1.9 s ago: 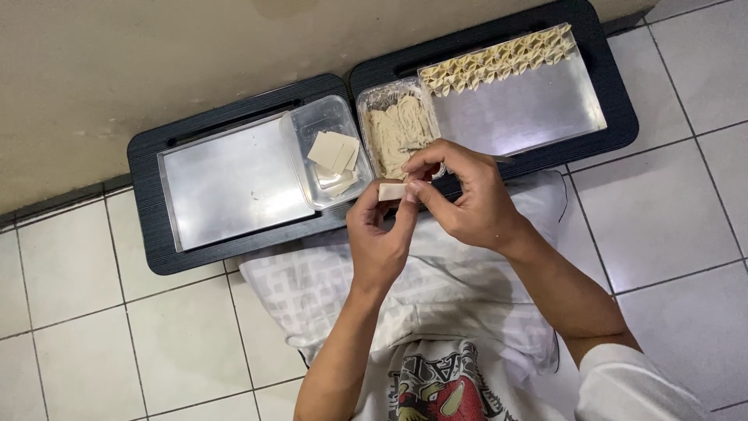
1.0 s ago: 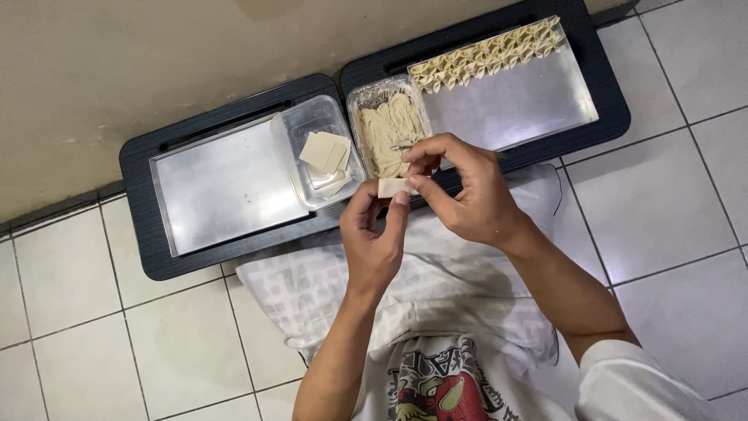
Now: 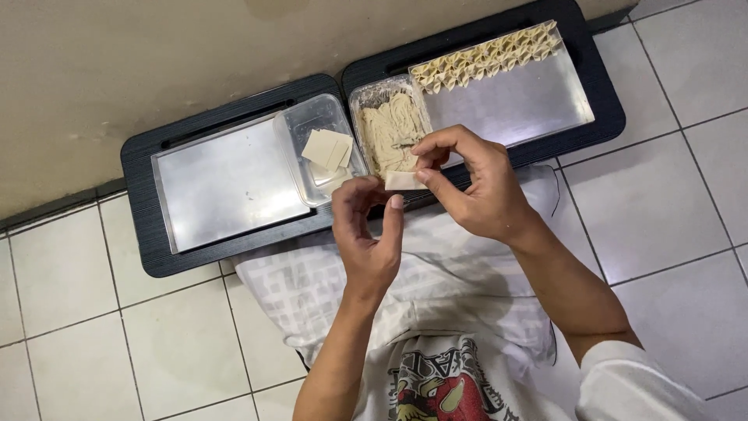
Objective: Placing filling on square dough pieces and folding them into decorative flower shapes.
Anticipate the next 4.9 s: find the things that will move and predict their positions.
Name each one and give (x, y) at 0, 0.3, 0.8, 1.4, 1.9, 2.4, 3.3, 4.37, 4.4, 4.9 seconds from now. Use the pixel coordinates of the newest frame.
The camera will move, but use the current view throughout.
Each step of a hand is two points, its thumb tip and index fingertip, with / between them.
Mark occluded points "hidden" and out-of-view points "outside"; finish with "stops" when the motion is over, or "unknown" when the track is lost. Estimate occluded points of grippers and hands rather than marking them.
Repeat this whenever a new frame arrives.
dough wrapper folded into a flower: (407, 180) (413, 184) (413, 189) (414, 194) (415, 197) (414, 200) (420, 211) (422, 222) (422, 222) (415, 192)
left hand: (396, 196)/(377, 182) (400, 196)/(396, 197) (408, 200)/(405, 201) (402, 208)/(412, 203) (404, 208)/(417, 205) (402, 208)/(417, 204) (411, 215)/(409, 215) (414, 221)/(410, 222) (415, 222)/(409, 222) (426, 209)/(405, 203)
right hand: (417, 172)/(416, 153) (419, 174)/(414, 158) (418, 182)/(413, 165) (415, 185)/(412, 168) (417, 186)/(414, 172) (419, 191)/(415, 175) (421, 201)/(416, 184) (419, 218)/(410, 204) (419, 218)/(409, 204) (415, 191)/(418, 178)

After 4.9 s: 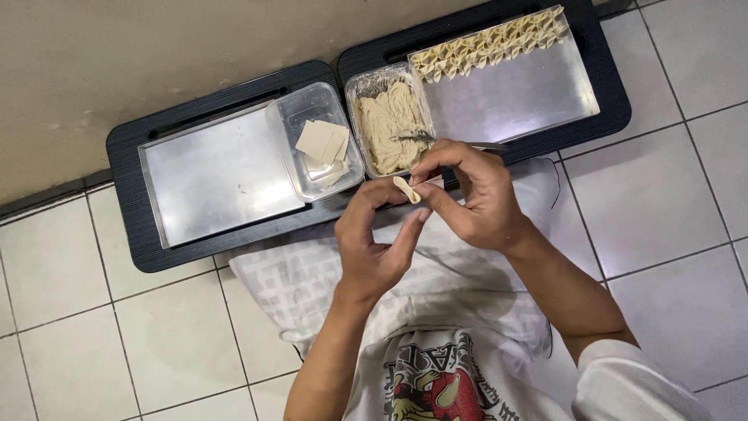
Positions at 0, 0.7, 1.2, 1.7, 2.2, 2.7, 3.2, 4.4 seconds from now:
dough wrapper folded into a flower: (414, 188) (393, 183) (387, 183) (387, 188) (383, 189) (381, 203) stops
left hand: (425, 206)/(403, 200) (389, 194)/(381, 198) (384, 195)/(377, 199) (389, 199)/(380, 200) (385, 199)/(377, 200) (385, 213)/(378, 214) (381, 210)/(376, 211) (387, 215)/(380, 214)
right hand: (414, 187)/(417, 173) (408, 192)/(420, 177) (404, 193)/(416, 181) (398, 196)/(397, 188) (400, 205)/(401, 191) (407, 215)/(399, 201) (402, 215)/(393, 209) (402, 210)/(391, 210)

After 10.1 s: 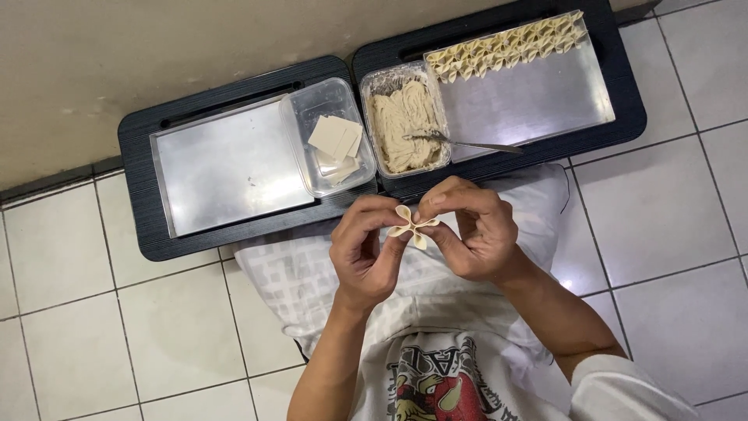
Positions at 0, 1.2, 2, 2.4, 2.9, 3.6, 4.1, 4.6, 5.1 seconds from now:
dough wrapper folded into a flower: (413, 227) (455, 228) (534, 113) (475, 100) (453, 88) (452, 82) stops
left hand: (411, 225)/(407, 225) (420, 216)/(429, 208) (425, 216)/(439, 215) (425, 207)/(436, 207) (423, 198)/(434, 197) (429, 188)/(438, 188) (404, 189)/(412, 189) (390, 201)/(405, 201) (352, 203)/(364, 203)
right hand: (419, 222)/(433, 204) (459, 204)/(455, 204) (531, 105)/(531, 102) (470, 95)/(466, 93) (451, 103)/(448, 92) (447, 103)/(449, 84) (501, 102)/(504, 85) (466, 114)/(470, 100) (349, 143)/(350, 108)

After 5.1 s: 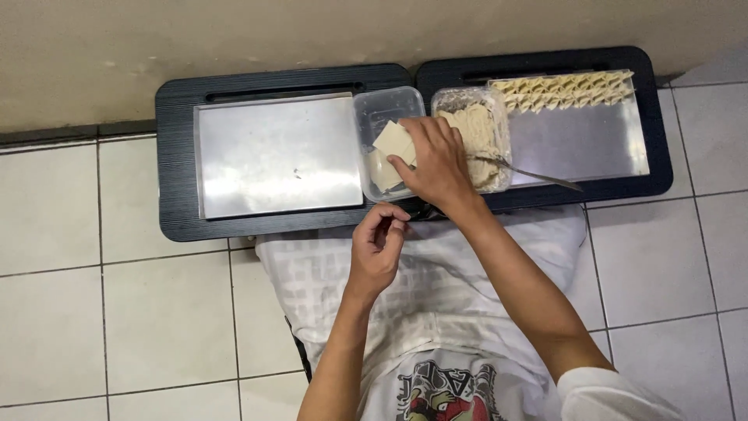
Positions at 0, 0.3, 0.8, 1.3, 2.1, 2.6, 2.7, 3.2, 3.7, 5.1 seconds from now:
flat square dough wrapper: (395, 141) (391, 142) (387, 148) (411, 163) (480, 208) (463, 224) (457, 221) (448, 215) (463, 218) (451, 219)
metal fork: (522, 172) (522, 172) (522, 172) (522, 172) (522, 172) (522, 172) (522, 172) (510, 183) (525, 186) (531, 178)
left hand: (397, 220)/(409, 223) (390, 218)/(400, 222) (386, 219)/(398, 224) (395, 213)/(403, 213) (447, 231)/(450, 215) (434, 218)/(450, 217) (427, 213)/(443, 210) (423, 209)/(437, 208) (444, 213)/(460, 216) (430, 212)/(446, 214)
right hand: (392, 157)/(401, 123) (389, 160)/(397, 125) (391, 163)/(384, 129) (426, 159)/(420, 141) (478, 210)/(485, 185) (475, 225)/(474, 210) (503, 199)/(505, 188) (513, 187)/(520, 185) (533, 180)/(541, 195) (556, 181)/(541, 187)

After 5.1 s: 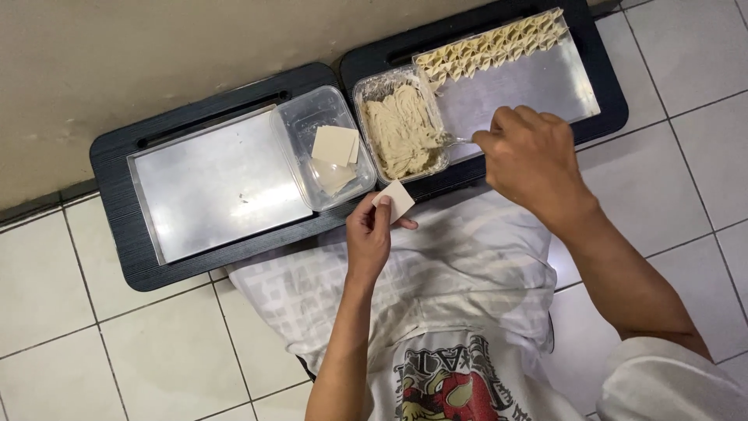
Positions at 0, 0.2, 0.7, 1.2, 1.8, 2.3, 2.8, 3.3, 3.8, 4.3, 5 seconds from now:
metal fork: (470, 140) (472, 148) (463, 140) (468, 151) (465, 143) (470, 147) (474, 147) (455, 134) (451, 127) (426, 125) (443, 114)
right hand: (497, 136)/(486, 146) (499, 144)/(486, 154) (483, 139)/(468, 143) (496, 146)/(477, 154) (491, 144)/(472, 149) (494, 144)/(476, 152) (483, 145)/(484, 149) (466, 138)/(456, 144) (474, 140)/(449, 136) (434, 131)/(419, 128) (459, 128)/(440, 123)

